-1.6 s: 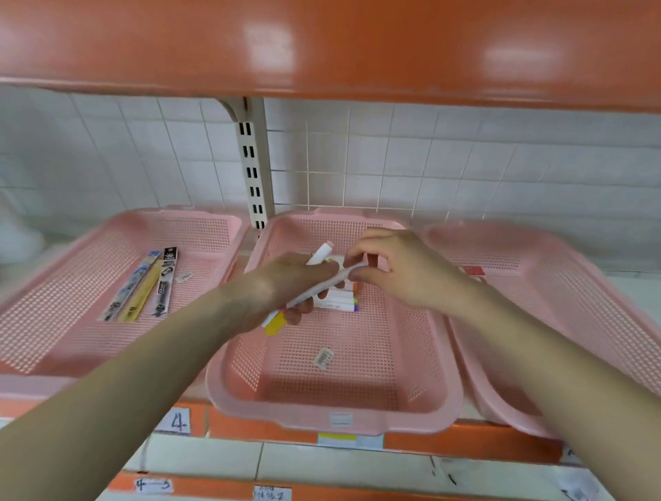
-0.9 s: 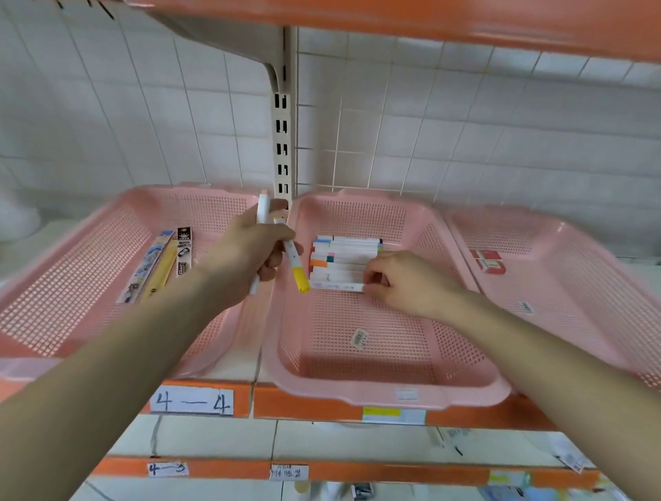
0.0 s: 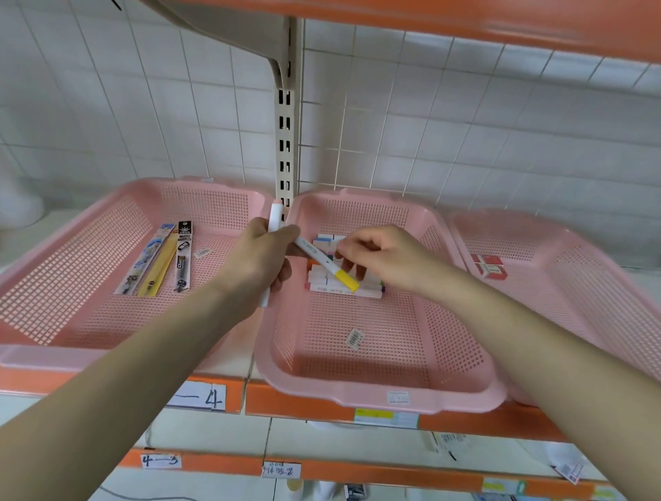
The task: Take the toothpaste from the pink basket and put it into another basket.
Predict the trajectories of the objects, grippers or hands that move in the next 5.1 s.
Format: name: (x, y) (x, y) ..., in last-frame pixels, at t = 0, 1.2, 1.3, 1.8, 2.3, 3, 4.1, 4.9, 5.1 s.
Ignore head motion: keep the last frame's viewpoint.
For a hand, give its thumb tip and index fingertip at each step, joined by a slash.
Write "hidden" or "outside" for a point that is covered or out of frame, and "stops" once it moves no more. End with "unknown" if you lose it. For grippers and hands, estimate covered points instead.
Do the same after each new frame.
white marker with yellow cap: (325, 261) (335, 302) (330, 307) (330, 293) (358, 303) stops
white marker with pale cap: (271, 253) (280, 255) (276, 257) (279, 263) (355, 274) (363, 307) (354, 312) stops
left hand: (291, 230)/(286, 238) (289, 229)/(295, 240) (287, 230)/(297, 241) (282, 237)/(302, 244) (365, 250)/(366, 256) (355, 311)/(356, 270) (361, 318)/(343, 260) (393, 241)/(375, 221) (433, 259)/(425, 228)
right hand: (338, 248)/(335, 262) (337, 303)/(336, 296) (334, 306)/(333, 299) (336, 300)/(352, 293) (401, 249)/(393, 250) (397, 281)/(394, 284) (353, 268)/(359, 244) (423, 236)/(430, 209) (482, 259)/(485, 233)

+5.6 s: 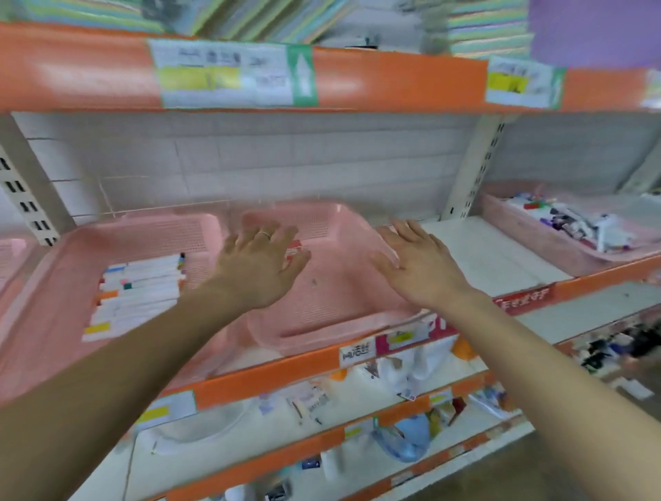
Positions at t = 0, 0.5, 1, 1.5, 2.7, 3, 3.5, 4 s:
eraser in red sleeve: hidden hidden hidden hidden hidden hidden (589, 231) (607, 211)
left hand: (306, 253)/(292, 235) (534, 263)/(494, 238) (622, 255)/(591, 233) (601, 235)/(581, 221) (575, 240)/(573, 238) (576, 233)/(572, 231) (579, 212)/(574, 218) (593, 203)/(599, 214)
right hand: (374, 252)/(377, 223) (602, 266)/(593, 245) outside (635, 242)/(633, 225) (586, 251)/(579, 226) (584, 248)/(583, 225) (585, 234)/(584, 218) (603, 219)/(602, 206)

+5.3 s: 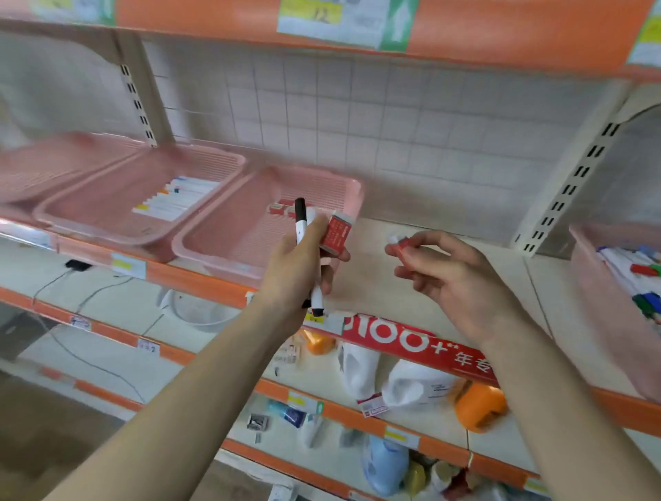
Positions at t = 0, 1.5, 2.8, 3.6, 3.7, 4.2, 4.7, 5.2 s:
white marker with black cap: (303, 243) (192, 167) (226, 172) (209, 176) stops
white marker with black end: (315, 271) (191, 185) (228, 179) (214, 176) stops
eraser in red sleeve: (336, 233) (213, 166) (248, 170) (280, 210) (284, 213) (288, 214) (287, 214) (278, 210)
eraser in red sleeve: (402, 248) (271, 191) (284, 205) stops
left hand: (325, 214)/(342, 241) (209, 152)/(214, 171) (245, 163)/(246, 176) (226, 174)/(219, 180) stops
right hand: (400, 252)/(405, 247) (260, 196)/(267, 186) (249, 176)/(251, 166) (277, 218)/(278, 211) (277, 221)/(285, 212) (278, 224)/(289, 213) (283, 221)/(288, 207) (259, 211)/(268, 202)

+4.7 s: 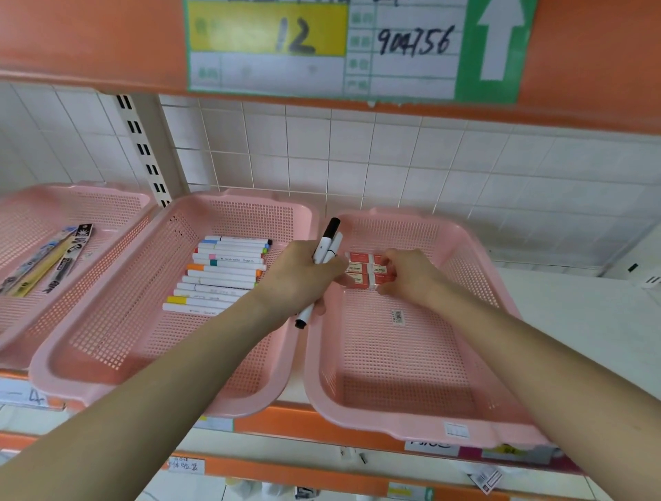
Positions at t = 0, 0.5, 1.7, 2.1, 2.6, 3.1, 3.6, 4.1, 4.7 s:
white marker with black cap: (318, 263) (318, 266) (318, 268) (317, 268) (318, 270) (318, 270) (317, 269) (311, 262) (257, 251)
white marker with black end: (325, 262) (327, 264) (328, 266) (327, 268) (328, 270) (329, 269) (327, 268) (312, 297) (285, 296)
left hand: (343, 258)/(337, 270) (343, 261)/(338, 274) (345, 264)/(338, 275) (344, 264)/(339, 274) (342, 266)/(338, 278) (343, 266)/(339, 277) (343, 265)/(338, 277) (336, 234)/(337, 269) (269, 214)/(288, 248)
right hand: (382, 289)/(380, 268) (352, 282)/(352, 264) (394, 287)/(389, 279) (391, 285)/(388, 280) (377, 285)/(380, 276) (366, 278)/(375, 264) (357, 278)/(364, 283) (360, 252)/(352, 253) (281, 280)/(279, 280)

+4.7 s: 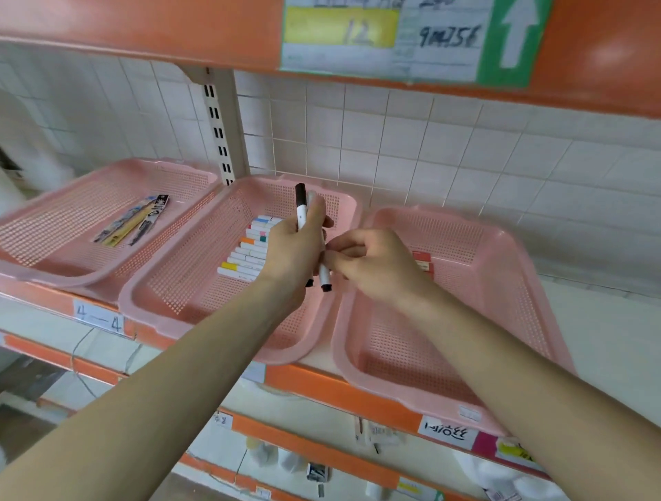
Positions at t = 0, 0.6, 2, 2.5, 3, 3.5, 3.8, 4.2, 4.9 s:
white marker with black cap: (304, 227) (177, 216) (245, 281) (249, 284) (249, 284) (249, 284) hidden hidden hidden
white marker with black end: (323, 269) (252, 244) hidden hidden hidden hidden hidden hidden hidden
left hand: (318, 194)/(331, 226) (166, 197)/(167, 205) (196, 222)/(200, 210) (204, 245)/(211, 231) (265, 265)/(289, 242) outside/(630, 361) outside outside outside
right hand: (321, 254)/(319, 253) (263, 256)/(261, 253) (251, 287)/(253, 284) (249, 269)/(264, 274) (317, 267)/(345, 251) outside outside outside outside

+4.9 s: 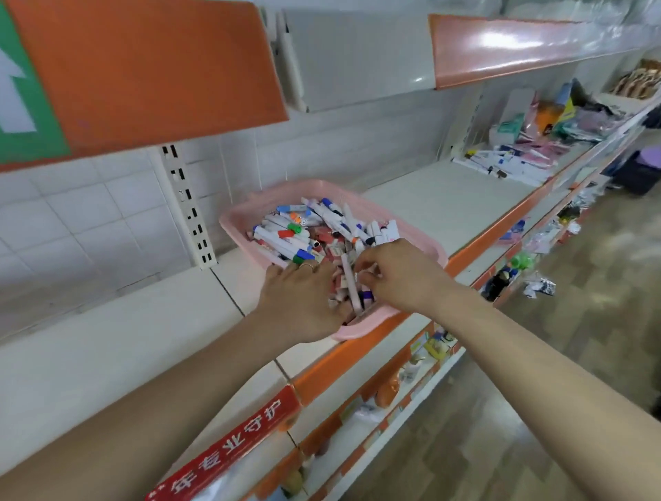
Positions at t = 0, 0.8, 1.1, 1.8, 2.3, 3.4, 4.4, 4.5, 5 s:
bunch of markers and erasers: hidden hidden (344, 267) (346, 256) (344, 244) (100, 374) hidden hidden hidden
white marker with blue band: hidden (358, 276) (363, 274) (356, 285) (362, 252) (283, 264) hidden hidden hidden
left hand: (351, 301)/(332, 271) (356, 286)/(341, 251) (355, 272)/(345, 244) (355, 264)/(352, 230) (347, 247)/(353, 228) (85, 330)/(120, 324) unknown
right hand: (366, 276)/(357, 275) (368, 261)/(333, 258) (367, 242)/(355, 246) (352, 254)/(340, 242) (361, 229)/(352, 221) (255, 201)/(258, 220) outside outside unknown

